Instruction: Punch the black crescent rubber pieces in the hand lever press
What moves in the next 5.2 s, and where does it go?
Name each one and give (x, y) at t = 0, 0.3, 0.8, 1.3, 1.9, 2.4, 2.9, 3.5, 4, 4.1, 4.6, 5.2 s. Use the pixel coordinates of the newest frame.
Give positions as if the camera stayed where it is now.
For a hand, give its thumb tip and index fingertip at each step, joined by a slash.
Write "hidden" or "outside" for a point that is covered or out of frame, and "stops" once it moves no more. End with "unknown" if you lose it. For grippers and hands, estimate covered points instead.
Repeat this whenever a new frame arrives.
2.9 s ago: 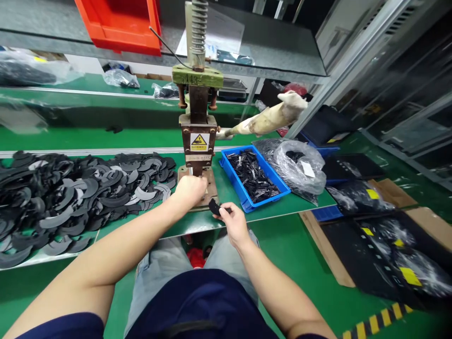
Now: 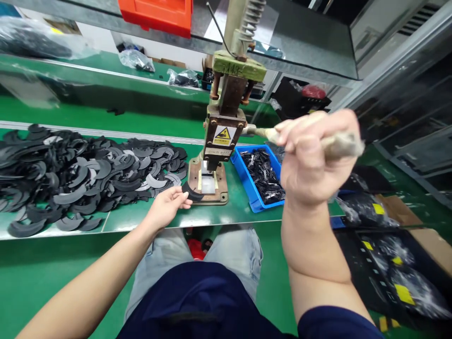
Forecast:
tape-wrapped press lever: (300, 141) (261, 176) (257, 175) (258, 175) (259, 175) (258, 174) (258, 174) (258, 173) (318, 120) stops
black crescent rubber piece: (192, 194) (188, 186) (200, 176) (205, 176) (207, 175) (207, 175) (207, 175) (207, 175) (201, 175) (202, 180) (217, 202) (214, 207)
gray crescent rubber piece: hidden hidden hidden (180, 191) (175, 181) (181, 180) (197, 168) (199, 170) (193, 175) (193, 181) (205, 198) (207, 203)
left hand: (192, 193)/(188, 195) (190, 183)/(185, 187) (205, 172)/(198, 173) (213, 176)/(207, 174) (182, 195)/(169, 189) (182, 186)/(175, 189) (202, 173)/(195, 174) (206, 174)/(196, 174) (202, 173)/(189, 176) (200, 178)/(187, 181) (215, 198)/(198, 201) (210, 195)/(196, 204)
right hand: (304, 137)/(299, 145) (254, 203)/(258, 211) (249, 205)/(252, 211) (253, 207)/(253, 211) (250, 205)/(253, 211) (249, 204)/(253, 210) (250, 204)/(254, 210) (253, 203)/(254, 210) (292, 153)/(299, 133) (246, 174)/(250, 163) (208, 202)/(209, 200) (212, 208)/(210, 204)

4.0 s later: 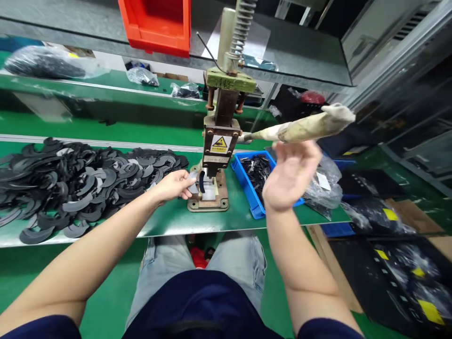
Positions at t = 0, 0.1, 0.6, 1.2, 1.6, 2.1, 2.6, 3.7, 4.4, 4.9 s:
black crescent rubber piece: (201, 181) (202, 186) (215, 207) (213, 213) (203, 211) (160, 133) (167, 136) stops
gray crescent rubber piece: (194, 181) (193, 187) (204, 204) (206, 208) (199, 211) (158, 137) hidden hidden hidden hidden
small black strip: hidden hidden hidden hidden hidden hidden hidden (270, 181) (226, 221) (208, 197)
left hand: (202, 179)/(190, 182) (200, 184)/(187, 187) (213, 203)/(198, 207) (209, 200)/(196, 209) (206, 203)/(206, 208) (161, 139)/(159, 139) (163, 150)/(159, 159) (186, 213)/(180, 221) (222, 226)/(225, 219) (204, 201)/(204, 195)
right hand: (284, 159)/(290, 139) (243, 179)/(247, 168) (207, 208)/(209, 206) (212, 213)/(209, 210) (215, 214)/(213, 205) (235, 209)/(232, 204) (231, 211)/(227, 209) (268, 181)/(267, 181) (233, 221)/(233, 218) (245, 202)/(249, 187)

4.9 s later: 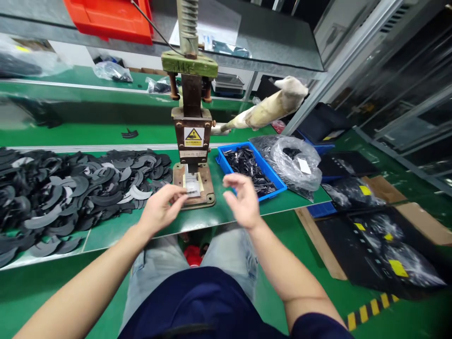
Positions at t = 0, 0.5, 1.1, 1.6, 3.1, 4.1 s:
tape-wrapped press lever: (265, 112) (258, 117) (231, 167) stops
black crescent rubber piece: hidden hidden (164, 187) (165, 187) (186, 174) (186, 176)
small black strip: (189, 193) (189, 175) hidden hidden hidden hidden
left hand: (186, 198)/(186, 192) (182, 181)/(189, 179) (154, 175)/(156, 172) (163, 197)/(171, 181) (194, 174)/(184, 175) (192, 176)/(189, 176)
right hand: (225, 193)/(229, 178) (257, 123)/(252, 118) (223, 199)/(230, 206) stops

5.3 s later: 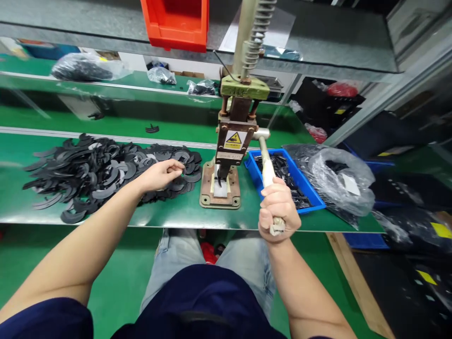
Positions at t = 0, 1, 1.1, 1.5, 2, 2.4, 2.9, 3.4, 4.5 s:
tape-wrapped press lever: (269, 178) (266, 175) (266, 176) (267, 177) (267, 178) (268, 177) (307, 144) (328, 123) (328, 123)
black crescent rubber piece: (219, 177) (219, 177) (219, 177) (219, 177) (219, 177) (219, 177) (218, 177) (218, 197) (221, 204)
gray crescent rubber piece: (182, 168) (201, 178) (206, 175) (212, 175) (211, 174) (212, 173) (211, 177) (209, 195) (217, 205)
left hand: (183, 174)/(184, 170) (205, 177)/(200, 172) (211, 176)/(206, 172) (217, 176)/(209, 177) (217, 176)/(207, 175) (218, 177)/(207, 175) (216, 177)/(208, 176) (217, 192)/(205, 194) (223, 203)/(208, 210)
right hand: (261, 208)/(264, 215) (260, 208)/(264, 213) (261, 207)/(263, 214) (261, 209)/(263, 214) (262, 210)/(264, 214) (263, 209)/(265, 214) (310, 167)/(338, 125) (216, 202)/(217, 196) (220, 212)/(221, 213)

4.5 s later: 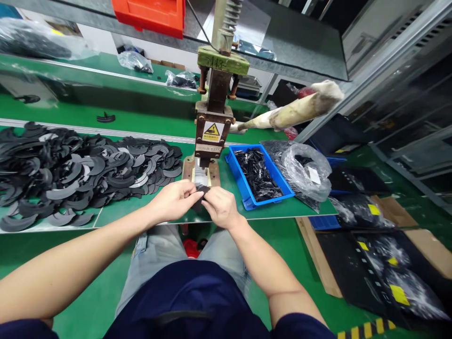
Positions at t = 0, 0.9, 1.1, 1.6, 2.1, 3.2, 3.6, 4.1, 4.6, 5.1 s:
tape-wrapped press lever: (291, 114) (291, 114) (291, 114) (291, 114) (291, 114) (291, 114) (291, 114) (291, 113) (247, 168) (246, 168)
black crescent rubber piece: (201, 193) (154, 149) (154, 113) (170, 123) stops
gray crescent rubber piece: (198, 196) (156, 160) (154, 122) hidden hidden hidden hidden hidden hidden hidden
small black strip: hidden hidden hidden hidden (261, 178) (215, 207) (212, 212) (200, 171) (197, 170) hidden
left hand: (204, 193)/(189, 201) (167, 160)/(162, 163) (160, 128)/(156, 126) (163, 146)/(162, 148) (186, 198)/(185, 200) (210, 212)/(211, 209) (213, 214)/(205, 213) (196, 173)/(197, 174) (190, 170)/(193, 168) (176, 177)/(175, 170)
right hand: (202, 203)/(202, 204) (226, 207)/(222, 203) (231, 208)/(227, 205) (257, 190)/(258, 178) (258, 183)/(260, 180) (223, 211)/(223, 198) (216, 214)/(211, 204) (301, 126)/(303, 87) (237, 193)/(241, 197) (237, 191)/(239, 195)

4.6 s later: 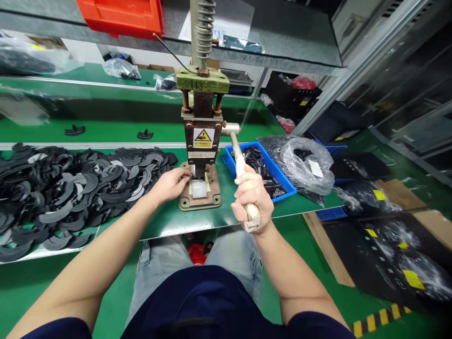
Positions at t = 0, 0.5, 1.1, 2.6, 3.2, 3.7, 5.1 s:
tape-wrapped press lever: (242, 173) (242, 173) (242, 173) (243, 172) (242, 173) (243, 171) (266, 160)
black crescent rubber piece: hidden (172, 177) (174, 175) (196, 175) stops
gray crescent rubber piece: hidden hidden hidden hidden (171, 184) (180, 180) (189, 177)
left hand: (186, 177)/(189, 175) (174, 186)/(172, 178) (171, 178)/(173, 177) (193, 176)/(190, 177) (175, 194)/(170, 186) (181, 189)/(171, 188) (195, 176)/(185, 177)
right hand: (234, 202)/(239, 205) (234, 200)/(237, 203) (234, 199)/(235, 201) (239, 208)/(239, 211) (238, 206)/(238, 209) (239, 205)/(239, 209) (253, 180)/(262, 158)

